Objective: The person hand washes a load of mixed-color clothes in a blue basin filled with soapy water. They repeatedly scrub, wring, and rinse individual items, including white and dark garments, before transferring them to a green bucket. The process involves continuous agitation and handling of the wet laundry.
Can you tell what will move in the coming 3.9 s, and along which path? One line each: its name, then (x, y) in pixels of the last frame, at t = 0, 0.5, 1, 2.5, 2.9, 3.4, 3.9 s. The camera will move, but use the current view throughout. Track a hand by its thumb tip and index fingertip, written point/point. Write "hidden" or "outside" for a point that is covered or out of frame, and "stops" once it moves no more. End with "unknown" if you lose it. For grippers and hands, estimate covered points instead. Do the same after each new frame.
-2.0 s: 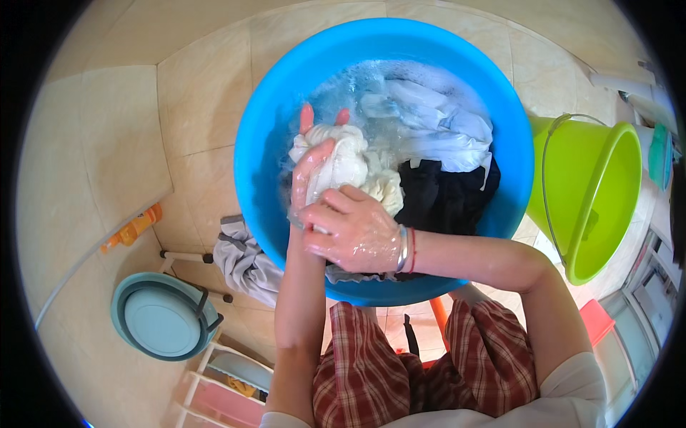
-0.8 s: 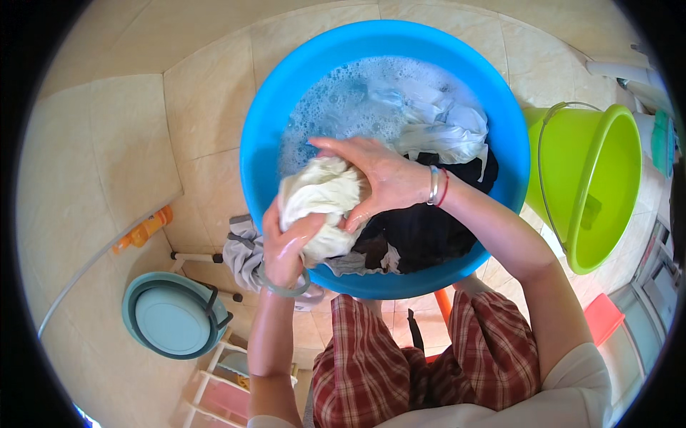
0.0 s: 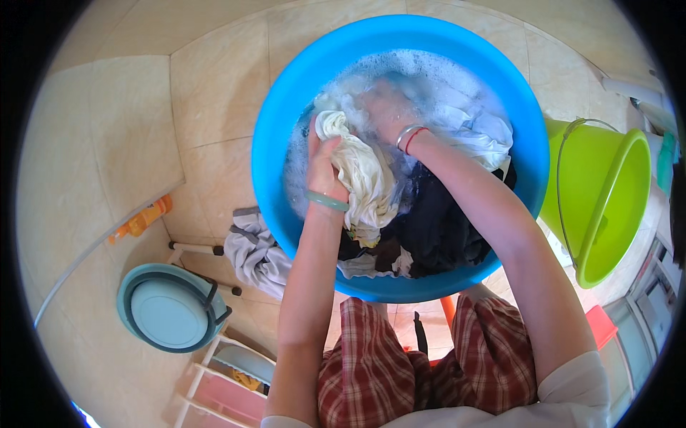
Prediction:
large white printed garment: (362, 180) (354, 160) (368, 188) (368, 201) (348, 156) (356, 161) (356, 148)
left hand: (335, 131)/(323, 115) (317, 124)/(333, 97) (330, 136)/(346, 126) (327, 138)/(346, 129) (316, 142)/(310, 129) (319, 130)/(325, 105) (304, 126)/(347, 123)
right hand: (375, 116)/(352, 101) (332, 243)/(305, 236) (319, 171)/(334, 164) (326, 163)/(340, 161) (366, 119)/(357, 96) (329, 252)/(331, 245) (310, 207)/(336, 206)

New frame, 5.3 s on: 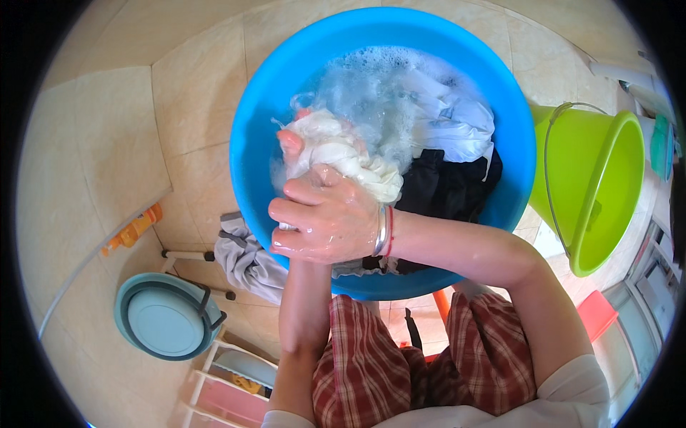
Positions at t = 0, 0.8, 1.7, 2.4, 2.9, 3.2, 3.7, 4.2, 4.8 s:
large white printed garment: (341, 155) (333, 150) (363, 162) (360, 219) (373, 152) (391, 170) (395, 176) (379, 186) (381, 198)
left hand: (278, 127)/(319, 114) (285, 149)/(276, 131) (328, 134)/(317, 106) (278, 162)/(346, 152) (323, 215)/(346, 175) (332, 208)/(373, 175) (418, 212)/(379, 160) (354, 226)/(364, 180) (326, 176)/(374, 158)
right hand: (290, 239)/(303, 236) (401, 70)/(407, 69) (353, 130)/(334, 94) (359, 323)/(345, 249) (447, 73)/(398, 62) (426, 92)/(375, 96) (382, 122)/(385, 106) (423, 117)/(385, 98) (395, 157)/(389, 144)

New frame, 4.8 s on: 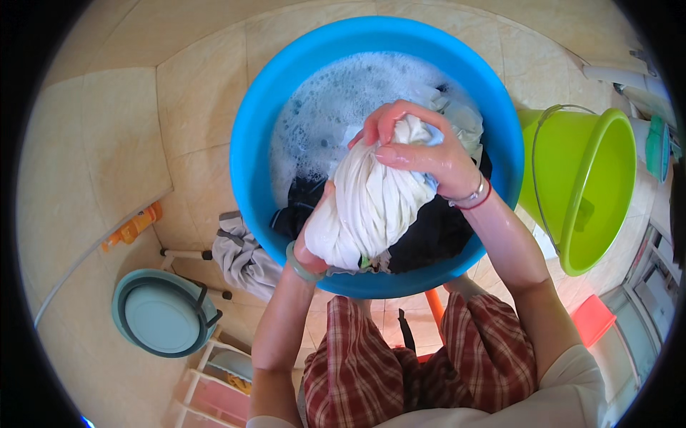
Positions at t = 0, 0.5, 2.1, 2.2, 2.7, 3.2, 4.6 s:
large white printed garment: (373, 195) (362, 164) (388, 224) (393, 226) (404, 236) (362, 255) (485, 358)
left hand: (322, 174)/(367, 158) (284, 157)/(315, 133) (433, 272)/(429, 269) (435, 277)/(433, 271) (434, 291)/(437, 287) (237, 179)/(274, 164) (288, 318)/(470, 324)
right hand: (385, 155)/(380, 143) (418, 136)/(414, 119) (327, 156)/(367, 186) (325, 155)/(370, 184) (346, 176)/(358, 163) (484, 276)/(466, 176) (576, 290)/(519, 226)

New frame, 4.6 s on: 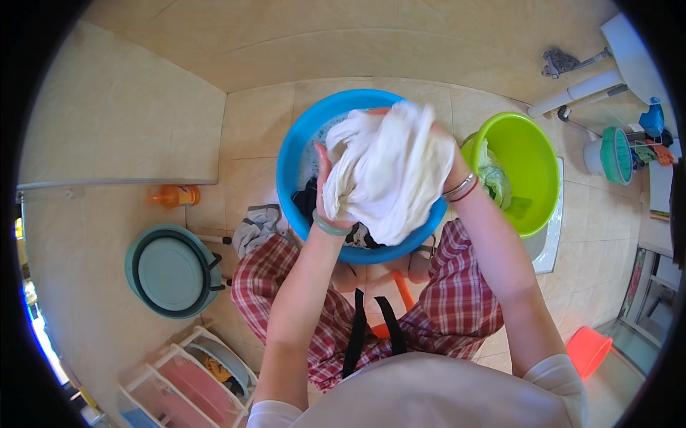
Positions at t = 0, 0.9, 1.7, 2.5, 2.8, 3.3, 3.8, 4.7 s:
large white printed garment: (388, 171) (408, 136) (462, 113) (522, 167) (507, 168) stops
left hand: (312, 148)/(363, 126) (338, 134)/(388, 126) (388, 55)/(416, 60) (491, 127)/(494, 132) (490, 122)/(495, 131) (366, 98)/(376, 102) (348, 198)/(347, 180) (356, 235)/(359, 229)
right hand: (408, 127)/(383, 119) (452, 119)/(420, 105) (526, 119)/(504, 92) (532, 173)/(525, 167) (516, 178)/(514, 174) (414, 151)/(410, 141) (388, 171)/(390, 155) (395, 174)/(405, 164)

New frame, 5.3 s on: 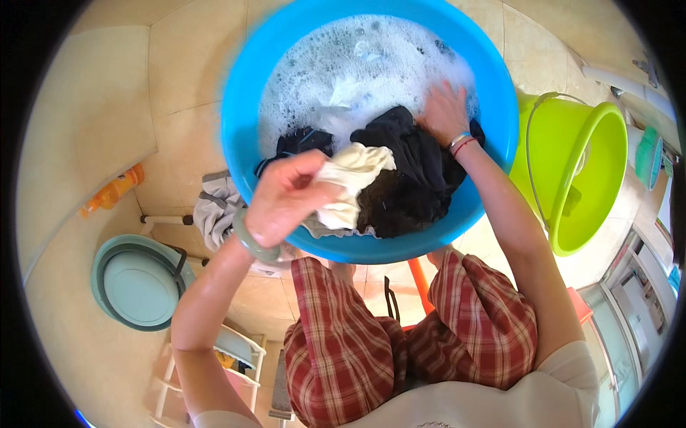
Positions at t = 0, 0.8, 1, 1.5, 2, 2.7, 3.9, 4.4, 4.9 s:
small cream garment: (348, 182) (290, 107) (282, 96) (288, 62) (313, 66) (333, 91) (348, 89) (322, 87) (319, 84)
black garment: (407, 160) (403, 159) (395, 178) stops
left hand: (335, 189)/(339, 182) (241, 106)/(240, 102) (218, 82)/(220, 73) (197, 73)/(215, 40) (316, 77)/(301, 68) (321, 91)/(342, 85) (322, 101)/(303, 95) (304, 78)/(314, 68) (292, 76)/(331, 69)
right hand: (415, 116)/(427, 97) (391, 143)/(404, 107) (406, 160)/(420, 156) (342, 73)/(345, 38) (348, 77)/(337, 65) (290, 137)/(303, 134) (411, 72)/(399, 60) (337, 78)/(333, 67) (276, 133)/(301, 138)

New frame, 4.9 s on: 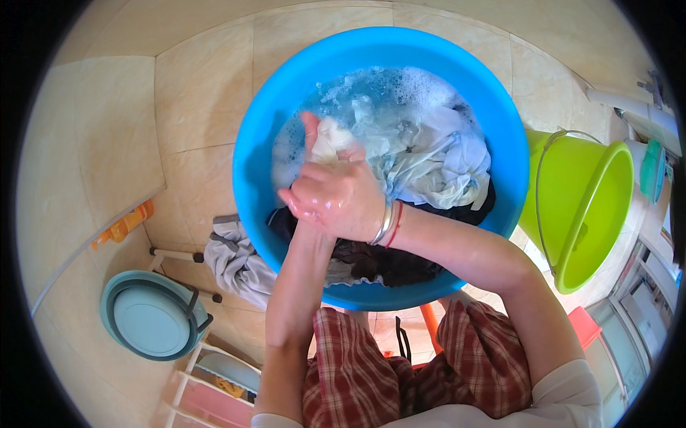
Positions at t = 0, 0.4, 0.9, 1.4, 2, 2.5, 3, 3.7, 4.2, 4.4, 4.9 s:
small cream garment: (332, 142) (331, 138) (314, 158) (341, 172) (328, 125) (336, 189) (353, 132) (330, 152) (354, 172) (352, 140) (347, 143)
left hand: (303, 129)/(343, 122) (301, 141)/(316, 129) (287, 121)/(318, 113) (310, 147)/(335, 139) (310, 133)/(329, 128) (323, 151)/(341, 140) (306, 173)/(302, 154) (311, 121)/(318, 111) (313, 144)/(338, 134) (310, 138)/(330, 134) (311, 126)/(324, 124)
right hand: (291, 195)/(316, 201) (354, 114)/(359, 110) (295, 233)/(296, 227) (324, 129)/(336, 131) (326, 171)/(322, 168) (303, 155)/(323, 157) (398, 98)/(397, 89) (313, 209)/(312, 195) (334, 134)/(343, 130) (384, 116)/(377, 108) (349, 117)/(362, 98)

